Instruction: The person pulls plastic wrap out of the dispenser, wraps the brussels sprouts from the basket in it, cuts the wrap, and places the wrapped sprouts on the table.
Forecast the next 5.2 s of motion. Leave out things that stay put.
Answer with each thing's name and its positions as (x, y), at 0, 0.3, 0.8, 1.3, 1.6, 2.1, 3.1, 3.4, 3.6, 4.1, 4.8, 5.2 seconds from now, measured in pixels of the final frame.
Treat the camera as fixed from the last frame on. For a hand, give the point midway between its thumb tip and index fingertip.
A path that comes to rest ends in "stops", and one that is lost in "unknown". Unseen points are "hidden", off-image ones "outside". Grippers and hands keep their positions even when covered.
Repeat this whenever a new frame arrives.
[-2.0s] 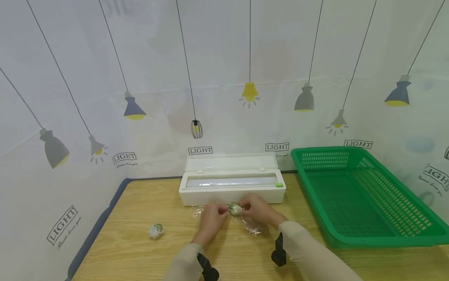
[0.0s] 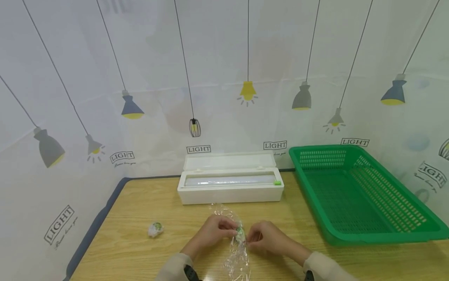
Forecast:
left hand: (238, 226) (238, 225) (238, 226) (237, 226) (238, 226) (237, 226) (238, 227) (237, 226) (235, 227) (234, 222) (226, 213) (228, 213)
right hand: (247, 239) (246, 248) (238, 250) (241, 246) (242, 248) (241, 236) (240, 226) (238, 226) stops

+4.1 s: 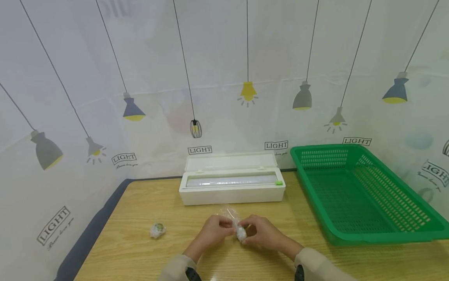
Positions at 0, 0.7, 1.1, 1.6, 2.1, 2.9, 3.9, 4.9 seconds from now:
brussels sprout in clear plastic wrap: (241, 233) (240, 234) (239, 234) (238, 231) (236, 229) (236, 223) (239, 223) (239, 229)
left hand: (235, 223) (227, 213) (229, 213) (235, 216) (236, 216) (236, 218) (239, 216) (241, 219)
right hand: (239, 229) (238, 229) (238, 229) (239, 224) stops

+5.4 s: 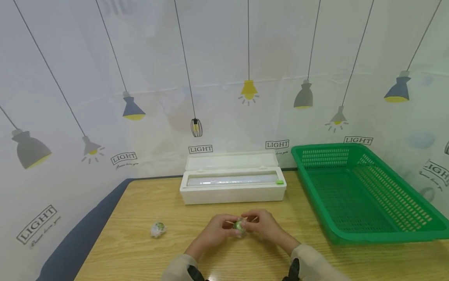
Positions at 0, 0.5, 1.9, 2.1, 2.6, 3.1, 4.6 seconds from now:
brussels sprout in clear plastic wrap: (239, 226) (240, 225) (240, 224) (239, 223) (238, 224) (223, 224) hidden
left hand: (242, 222) (240, 218) (238, 218) (238, 219) (236, 218) (222, 219) unknown
right hand: (241, 216) (241, 219) (241, 220) (241, 219) (240, 219) (227, 220) unknown

